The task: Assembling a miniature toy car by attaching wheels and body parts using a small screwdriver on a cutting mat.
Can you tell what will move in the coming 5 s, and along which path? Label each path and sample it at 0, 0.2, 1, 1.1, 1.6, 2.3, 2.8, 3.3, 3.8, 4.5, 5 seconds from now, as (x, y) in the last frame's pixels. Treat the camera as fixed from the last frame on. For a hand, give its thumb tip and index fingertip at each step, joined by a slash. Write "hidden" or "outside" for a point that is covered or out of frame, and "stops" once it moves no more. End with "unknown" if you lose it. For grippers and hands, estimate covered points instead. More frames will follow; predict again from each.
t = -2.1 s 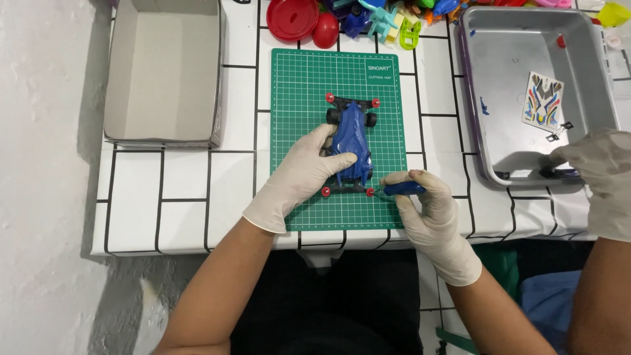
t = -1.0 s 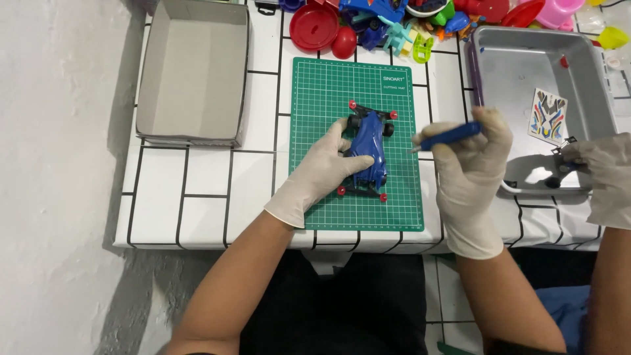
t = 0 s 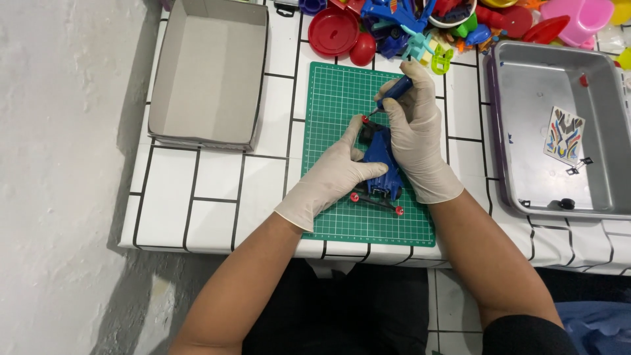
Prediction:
blue toy car with red rollers: (381, 165) (381, 164) (383, 164) (383, 164) (387, 160) (388, 161) (389, 159) (390, 158) (392, 152) (399, 165) (427, 168)
small blue screwdriver: (393, 94) (393, 93) (416, 88) (433, 98) (399, 193) (391, 190) (389, 187) (386, 189) (379, 188) (543, 165) (615, 161)
left hand: (387, 165)/(358, 113) (387, 165)/(358, 113) (387, 165)/(357, 119) (388, 164)/(359, 122) (384, 180)/(359, 124) (396, 178)/(368, 124) (394, 173)/(370, 122) (393, 175)/(370, 121) (388, 168)/(372, 120) (383, 175)/(369, 123) (394, 177)/(385, 120)
right hand: (388, 98)/(401, 67) (387, 100)/(402, 65) (409, 91)/(433, 59) (426, 102)/(452, 71) (398, 196)/(416, 168) (390, 190)/(404, 164) (390, 188)/(405, 160) (375, 189)/(396, 166) (369, 192)/(371, 157) (529, 167)/(579, 135) (603, 171)/(611, 159)

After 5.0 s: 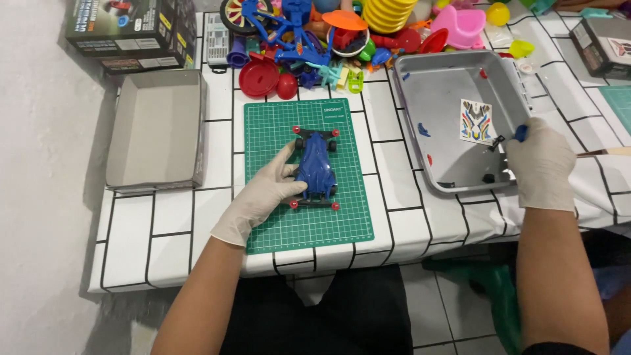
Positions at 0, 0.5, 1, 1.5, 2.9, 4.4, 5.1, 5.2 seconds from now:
blue toy car with red rollers: (315, 168) (314, 164) (259, 160) (159, 120) (168, 133) stops
small blue screwdriver: (519, 135) (516, 147) (512, 162) (512, 162) (512, 162) hidden hidden hidden
left hand: (310, 184)/(301, 139) (308, 183)/(301, 144) (262, 186)/(244, 147) (168, 128)/(160, 111) (279, 239)/(252, 192) (281, 202)/(261, 168) (466, 163)/(471, 104) (466, 158)/(471, 103)
right hand: (516, 145)/(522, 135) (482, 127)/(489, 111) (293, 181)/(298, 155) (177, 143)/(180, 123) (354, 189)/(358, 172) (464, 142)/(486, 101) (469, 155)/(480, 109) (469, 155)/(481, 108)

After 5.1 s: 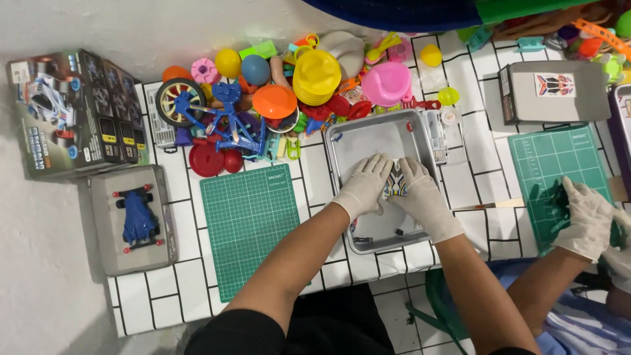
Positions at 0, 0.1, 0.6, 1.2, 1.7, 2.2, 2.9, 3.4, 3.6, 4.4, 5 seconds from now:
blue toy car with red rollers: (138, 218) (138, 218) (138, 218) (138, 218) (138, 218) (138, 218) (138, 218) (139, 205) (163, 203) (429, 303) outside
colorful sticker sheet: (396, 180) (397, 179) (397, 182) (398, 179) (361, 176) (181, 213) (141, 220) (149, 228) (171, 230) (401, 315) outside
shallow gray cardboard box tray: (132, 220) (132, 220) (132, 220) (132, 220) (132, 220) (132, 220) (137, 220) (147, 227) (168, 228) (403, 318) outside
left hand: (380, 216)/(390, 162) (382, 210)/(390, 160) (380, 198)/(396, 154) (383, 193)/(393, 168) (353, 189)/(341, 161) (167, 219)/(163, 208) (115, 233)/(99, 220) (117, 241)/(117, 229) (133, 236)/(133, 222) (381, 282)/(384, 275) outside
right hand: (388, 201)/(401, 159) (389, 201)/(402, 159) (391, 203)/(400, 160) (392, 193)/(420, 162) (363, 187)/(376, 167) (191, 223)/(193, 212) (167, 229)/(181, 216) (175, 241)/(183, 233) (198, 248)/(205, 241) outside/(405, 348) outside

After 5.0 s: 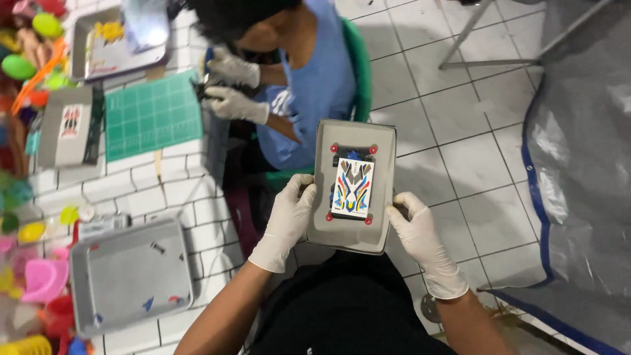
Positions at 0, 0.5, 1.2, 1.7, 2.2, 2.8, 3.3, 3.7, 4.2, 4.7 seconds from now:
blue toy car with red rollers: (353, 159) (480, 97) outside outside outside outside outside outside stops
colorful sticker sheet: (352, 187) (469, 125) outside outside outside outside outside stops
shallow gray cardboard box tray: (351, 186) (468, 125) outside outside outside outside outside outside outside outside
left hand: (314, 187)/(316, 182) (428, 115)/(427, 114) outside outside outside outside outside outside outside outside
right hand: (383, 209)/(387, 202) (495, 156)/(496, 154) (559, 22)/(556, 24) outside outside outside outside outside outside outside

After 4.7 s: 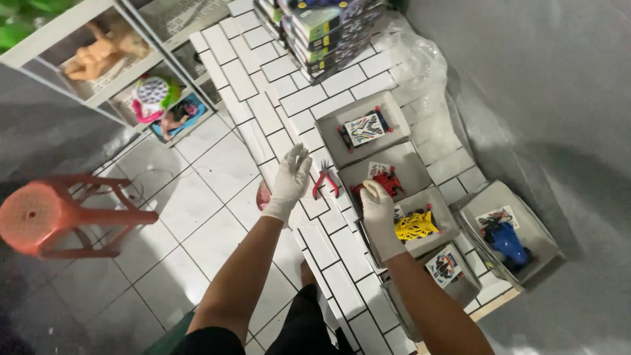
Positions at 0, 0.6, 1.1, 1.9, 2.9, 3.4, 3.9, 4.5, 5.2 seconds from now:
left hand: (310, 159)/(302, 145) outside/(271, 331) outside outside outside outside outside outside unknown
right hand: (362, 189)/(365, 180) (351, 304)/(342, 284) outside outside outside outside outside outside outside

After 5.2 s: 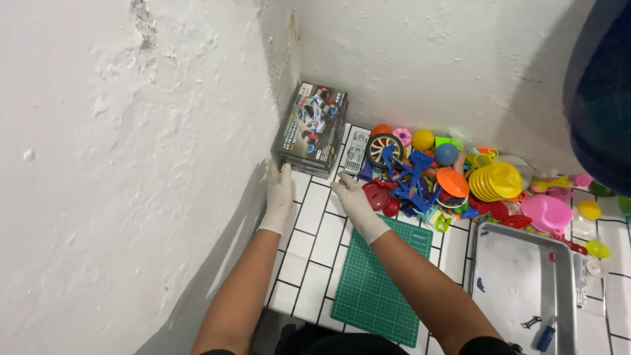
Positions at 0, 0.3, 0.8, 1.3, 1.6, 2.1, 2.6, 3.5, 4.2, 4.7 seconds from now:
kit box lid with white and blue car picture: (313, 122) (316, 126) (317, 150) (314, 236) (308, 241) (310, 239) (336, 233) (414, 272) (458, 278) (495, 287)
kit box base with red and black car parts: hidden hidden (315, 154) (313, 240) (308, 245) (308, 234) (308, 234) (308, 234) (308, 234) hidden
left hand: (285, 163)/(273, 158) (284, 155)/(273, 147) (285, 177)/(282, 179) (289, 262)/(291, 252) (296, 266)/(288, 256) (292, 259)/(282, 253) (302, 257)/(294, 244) (408, 277)/(389, 283) (451, 291)/(443, 292) (415, 234)/(412, 220)
right hand: (331, 184)/(340, 174) (323, 167)/(335, 157) (330, 189)/(338, 177) (329, 282)/(333, 258) (311, 285)/(327, 264) (322, 268)/(331, 264) (333, 267)/(342, 260) (434, 316)/(431, 307) (497, 348)/(497, 333) outside/(533, 348)

